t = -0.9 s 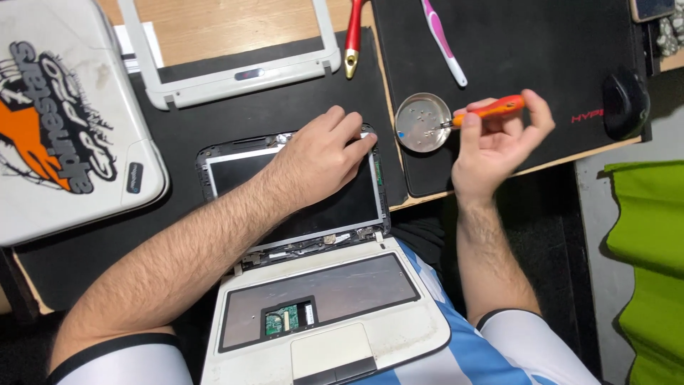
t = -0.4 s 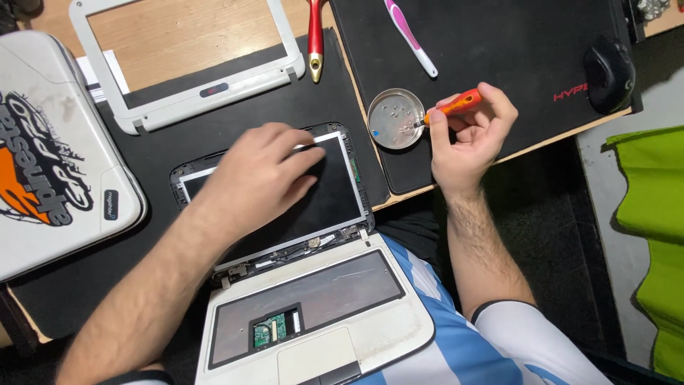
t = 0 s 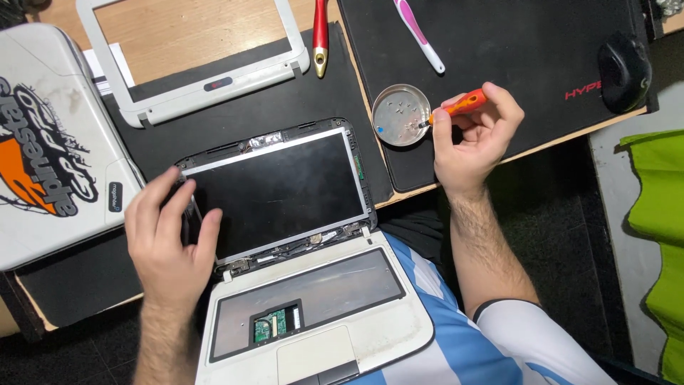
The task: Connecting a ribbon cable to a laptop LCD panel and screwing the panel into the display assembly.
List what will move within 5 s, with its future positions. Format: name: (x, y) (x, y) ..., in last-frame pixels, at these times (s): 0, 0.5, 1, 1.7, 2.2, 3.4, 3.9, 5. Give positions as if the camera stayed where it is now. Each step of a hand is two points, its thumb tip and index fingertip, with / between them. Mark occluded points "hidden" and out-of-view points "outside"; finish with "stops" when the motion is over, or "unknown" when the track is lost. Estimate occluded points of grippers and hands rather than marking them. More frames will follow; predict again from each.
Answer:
orange-red screwdriver: (460, 106) (474, 111) (427, 129) (438, 110) (427, 66) (478, 85) (470, 88) (192, 171)
tiny screw: hidden hidden hidden hidden hidden hidden (417, 119) (224, 227)
left hand: (214, 205)/(191, 184) (221, 209)/(199, 194) (226, 210)/(201, 193) (228, 210)/(201, 194) (224, 209)/(197, 195) (222, 212)/(203, 197) (226, 206)/(208, 190) (182, 232)/(189, 222)
right hand: (440, 109)/(483, 89) (460, 108)/(512, 82) (424, 130)/(418, 124) (428, 115)/(420, 109) (409, 67)/(406, 69) (484, 71)/(472, 68) (441, 90)/(459, 66) (193, 192)/(158, 133)

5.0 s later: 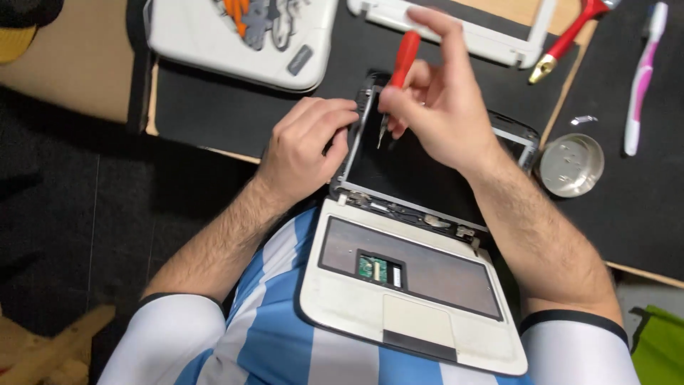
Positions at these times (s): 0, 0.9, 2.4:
orange-red screwdriver: (399, 77) (361, 121) (363, 122)
tiny screw: (378, 147) (349, 173) (350, 175)
left hand: (338, 122)/(354, 119) (337, 178)/(341, 177) (339, 175)/(342, 173)
right hand: (381, 96)/(407, 19) (352, 143)/(357, 92) (356, 142)/(361, 90)

